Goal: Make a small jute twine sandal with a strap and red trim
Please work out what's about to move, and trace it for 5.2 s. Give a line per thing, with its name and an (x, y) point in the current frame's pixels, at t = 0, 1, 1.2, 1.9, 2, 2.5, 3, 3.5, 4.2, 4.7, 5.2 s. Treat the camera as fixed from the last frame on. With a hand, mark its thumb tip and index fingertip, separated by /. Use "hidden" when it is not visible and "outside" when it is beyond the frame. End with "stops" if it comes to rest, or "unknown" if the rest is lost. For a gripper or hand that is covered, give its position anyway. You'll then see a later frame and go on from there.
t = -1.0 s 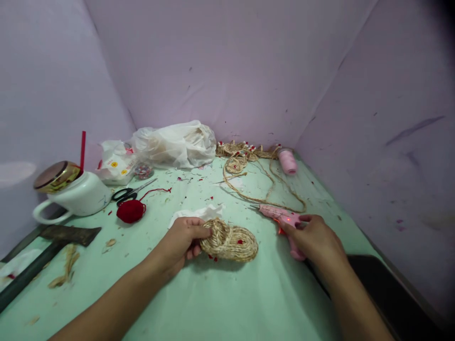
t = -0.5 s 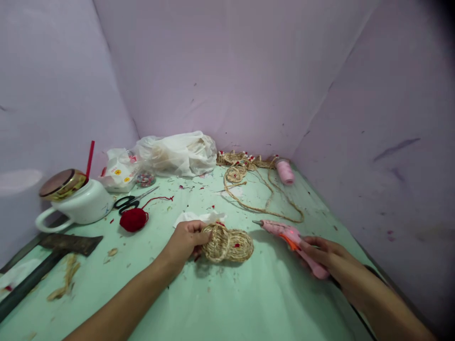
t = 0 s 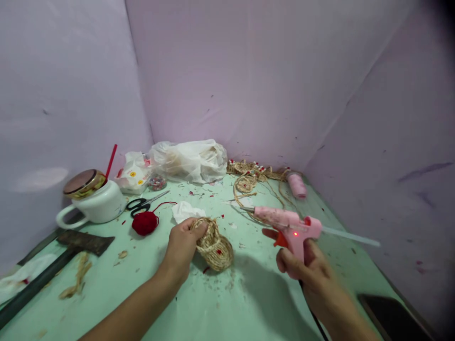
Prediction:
small jute twine sandal: (214, 247) (222, 273) (223, 275) (229, 292) (231, 291) (237, 284) (242, 284) (238, 284) stops
pink hot glue gun: (293, 228) (279, 236) (280, 236) (278, 240) stops
crumpled white tissue: (186, 211) (186, 211) (186, 211) (186, 211) (186, 211) (186, 211) (186, 211) (186, 211) (186, 211) (207, 238) (203, 230)
left hand: (210, 222)/(208, 226) (217, 241)/(217, 245) (218, 242)/(220, 244) (225, 239)/(225, 245) (220, 231)/(221, 238) (233, 260)/(233, 247) (236, 262)/(231, 257) (234, 261)/(230, 244) (231, 258)/(234, 249) (193, 217)/(189, 227) (212, 232)/(214, 241)
right hand: (283, 247)/(278, 236) (271, 248)/(275, 257) (272, 247)/(274, 250) (234, 287)/(236, 257) (236, 286)/(238, 257) (241, 273)/(240, 252) (243, 268)/(245, 248) (246, 260)/(241, 253) (244, 261)/(245, 262) (243, 261)/(246, 263) (243, 265)/(247, 262)

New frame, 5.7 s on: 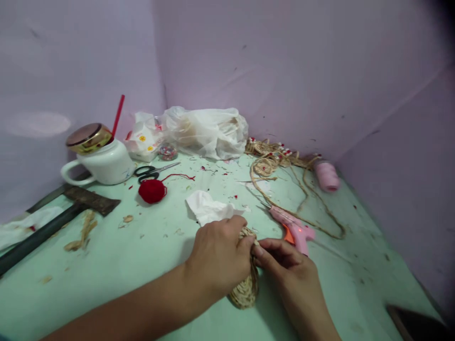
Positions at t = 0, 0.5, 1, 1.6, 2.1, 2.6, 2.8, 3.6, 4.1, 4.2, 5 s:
small jute twine sandal: (245, 275) (248, 265) (247, 263) (241, 265) (239, 266) (242, 270) (244, 266) (250, 266) (246, 268) (248, 268) (251, 270)
left hand: (248, 236)/(247, 231) (257, 239)/(244, 232) (254, 238)/(238, 226) (220, 247)/(219, 256) (232, 256)/(231, 219) (242, 261)/(249, 232) (244, 257)/(247, 227) (242, 260)/(250, 230) (234, 252)/(247, 221) (237, 253)/(250, 221) (246, 246)/(258, 227)
right hand: (253, 247)/(255, 246) (271, 255)/(263, 242) (263, 262)/(255, 251) (264, 258)/(254, 255) (264, 252)/(250, 246) (264, 251)/(249, 247) (269, 251)/(255, 244) (273, 255)/(263, 236) (270, 254)/(261, 242) (273, 252)/(263, 240) (259, 252)/(257, 243)

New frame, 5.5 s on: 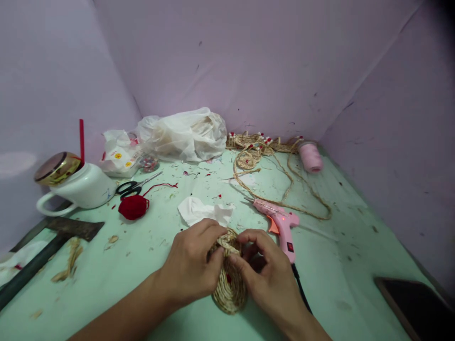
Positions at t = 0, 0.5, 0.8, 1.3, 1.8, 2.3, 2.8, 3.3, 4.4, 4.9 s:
small jute twine sandal: (229, 273) (229, 272) (227, 270) (228, 271) (224, 272) (220, 273) (219, 270) (220, 269) (213, 251) (209, 252)
left hand: (218, 248)/(230, 237) (221, 245)/(232, 243) (222, 250)/(233, 235) (214, 246)/(212, 250) (213, 249)/(215, 251) (207, 248)/(211, 242) (212, 253)/(213, 247) (211, 253)/(213, 243) (215, 235)/(220, 227) (210, 237)/(218, 225)
right hand: (235, 254)/(238, 246) (239, 255)/(234, 238) (242, 263)/(238, 240) (233, 253)/(231, 235) (240, 240)/(230, 233) (221, 244)/(223, 244) (226, 237)/(223, 243) (225, 240)/(230, 250) (232, 235)/(236, 241) (230, 238)/(231, 241)

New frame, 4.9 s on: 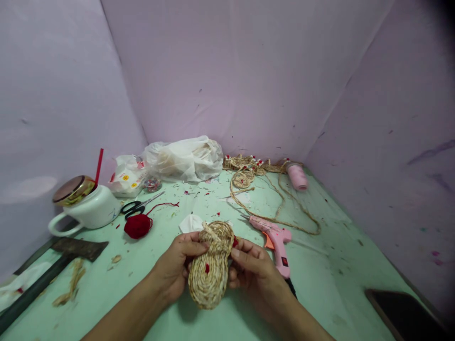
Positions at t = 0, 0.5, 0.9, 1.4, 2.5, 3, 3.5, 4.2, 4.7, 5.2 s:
small jute twine sandal: (210, 264) (221, 238) (220, 239) (218, 238) (221, 240) (222, 240) (227, 263) (223, 271) (220, 277) (218, 275)
left hand: (212, 250)/(218, 240) (211, 238)/(204, 222) (217, 259)/(222, 258) (218, 257)/(217, 268) (219, 258)/(221, 267) (219, 258)/(221, 265) (206, 239)/(207, 229) (216, 244)/(218, 250) (218, 249)/(217, 260) (215, 246)/(206, 257)
right hand: (229, 250)/(230, 255) (234, 239)/(232, 245) (220, 251)/(225, 259) (223, 252)/(227, 263) (226, 244)/(229, 255) (231, 242)/(239, 261) (234, 235)/(234, 238) (226, 251)/(221, 238) (223, 255)/(215, 242) (236, 244)/(232, 242)

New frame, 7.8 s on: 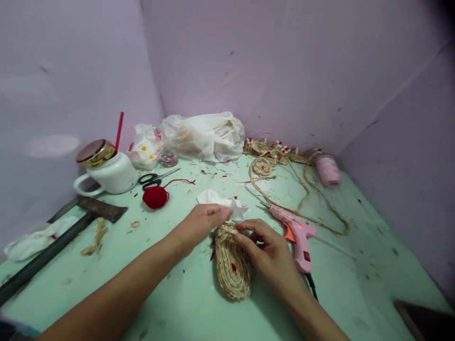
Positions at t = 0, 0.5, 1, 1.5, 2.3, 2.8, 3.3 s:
left hand: (231, 214)/(232, 222) (227, 228)/(220, 234) (227, 219)/(218, 232) (232, 225)/(217, 229) (239, 225)/(226, 238) stops
right hand: (237, 234)/(234, 231) (234, 238)/(231, 234) (236, 235)/(232, 233) (238, 234)/(238, 247) (250, 232)/(244, 231) (245, 235)/(237, 232) (245, 235)/(235, 230)

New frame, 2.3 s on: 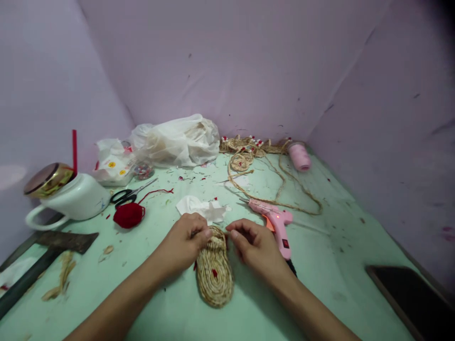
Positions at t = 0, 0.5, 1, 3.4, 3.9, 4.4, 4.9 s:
small jute twine sandal: (214, 267) (215, 268) (215, 266) (214, 250) stops
pink hot glue gun: (277, 219) (277, 219) (277, 219) hidden (272, 254) (268, 255) (264, 256)
left hand: (215, 230)/(203, 246) (215, 232)/(203, 246) (215, 230)/(202, 246) (202, 238)/(209, 244) stops

